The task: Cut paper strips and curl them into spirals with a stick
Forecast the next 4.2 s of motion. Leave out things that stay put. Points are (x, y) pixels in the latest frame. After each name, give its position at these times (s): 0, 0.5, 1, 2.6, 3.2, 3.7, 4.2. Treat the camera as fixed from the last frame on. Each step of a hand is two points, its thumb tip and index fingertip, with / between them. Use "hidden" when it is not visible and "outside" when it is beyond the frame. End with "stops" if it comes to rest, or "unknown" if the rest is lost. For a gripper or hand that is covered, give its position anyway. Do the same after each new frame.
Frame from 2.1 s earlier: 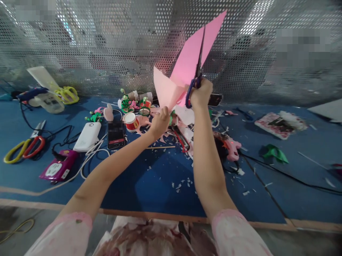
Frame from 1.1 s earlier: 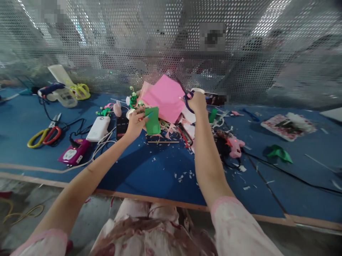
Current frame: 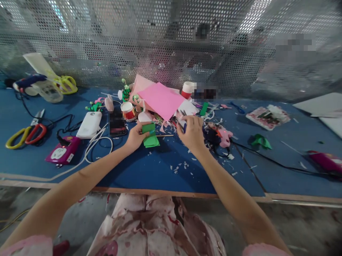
large blue-handled scissors: (185, 123) (194, 133) stops
folded bright green paper: (150, 135) (150, 134) (148, 135) (146, 129) (143, 127) stops
small light green paper piece: hidden hidden hidden hidden (155, 121) (169, 123) (188, 115)
left hand: (152, 134)/(151, 124) (149, 131)/(149, 123) (146, 132)/(146, 123) (155, 116)/(159, 118) (153, 126)/(150, 121) (159, 139)/(160, 132) (157, 136)/(152, 139)
right hand: (179, 125)/(180, 120) (163, 129)/(160, 124) (158, 117)/(158, 117) (170, 123)/(166, 120) (171, 125)/(167, 117) (167, 119)/(169, 125) (191, 111)/(187, 119)

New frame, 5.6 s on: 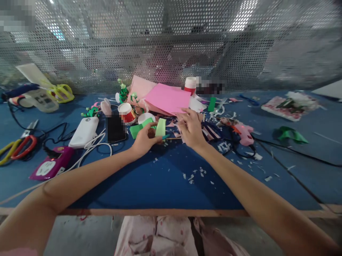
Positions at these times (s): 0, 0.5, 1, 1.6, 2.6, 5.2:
large blue-handled scissors: (208, 133) (208, 133) (208, 133) (208, 133) (208, 133) (206, 114)
small light green paper piece: (161, 128) (168, 134) (168, 134) (168, 129) (167, 134) (159, 111)
left hand: (165, 138)/(159, 125) (165, 144)/(165, 130) (168, 146)/(164, 128) (162, 139)/(164, 128) (167, 140)/(166, 139) (161, 121)/(159, 111)
right hand: (178, 119)/(174, 119) (168, 123)/(172, 133) (173, 119)/(178, 131) (166, 126)/(171, 129) (168, 125)/(171, 129) (213, 102)/(193, 118)

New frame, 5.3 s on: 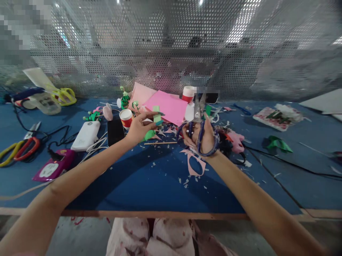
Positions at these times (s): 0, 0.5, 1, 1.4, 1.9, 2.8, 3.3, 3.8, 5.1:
large blue-handled scissors: (198, 126) (185, 135) (182, 138) (179, 141) (181, 137) (190, 137) (192, 138) (192, 138) (193, 136)
small light green paper piece: (157, 115) (159, 109) (160, 108) (162, 106) (164, 101) (169, 126) (174, 131) (172, 134) (165, 116)
left hand: (159, 124)/(158, 114) (161, 116)/(160, 101) (161, 115)/(162, 100) (162, 112)/(165, 100) (161, 111)/(163, 95) (168, 118)/(162, 113) (170, 123)/(173, 115) (168, 125)/(169, 124) (156, 111)/(156, 110)
right hand: (204, 116)/(186, 129) (184, 134)/(176, 142) unknown

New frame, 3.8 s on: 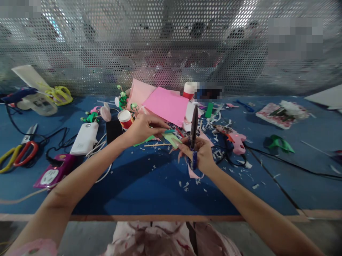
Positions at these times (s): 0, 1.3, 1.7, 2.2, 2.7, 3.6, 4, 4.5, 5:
small light green paper piece: (173, 139) (164, 122) (167, 127) (165, 128) stops
left hand: (169, 131)/(169, 129) (156, 117)/(156, 115) (158, 122)/(160, 121) (160, 123)/(161, 120) stops
right hand: (174, 148)/(181, 144) (188, 140)/(200, 141) (187, 142)/(194, 138) (185, 152)/(190, 150) (184, 152)/(183, 150) (183, 152)/(187, 153) (182, 151)/(186, 154) (181, 153)/(190, 156) (182, 152)/(190, 156)

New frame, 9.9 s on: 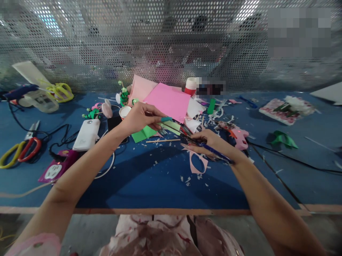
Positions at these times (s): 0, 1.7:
left hand: (167, 119)/(167, 117) (166, 115)/(156, 123)

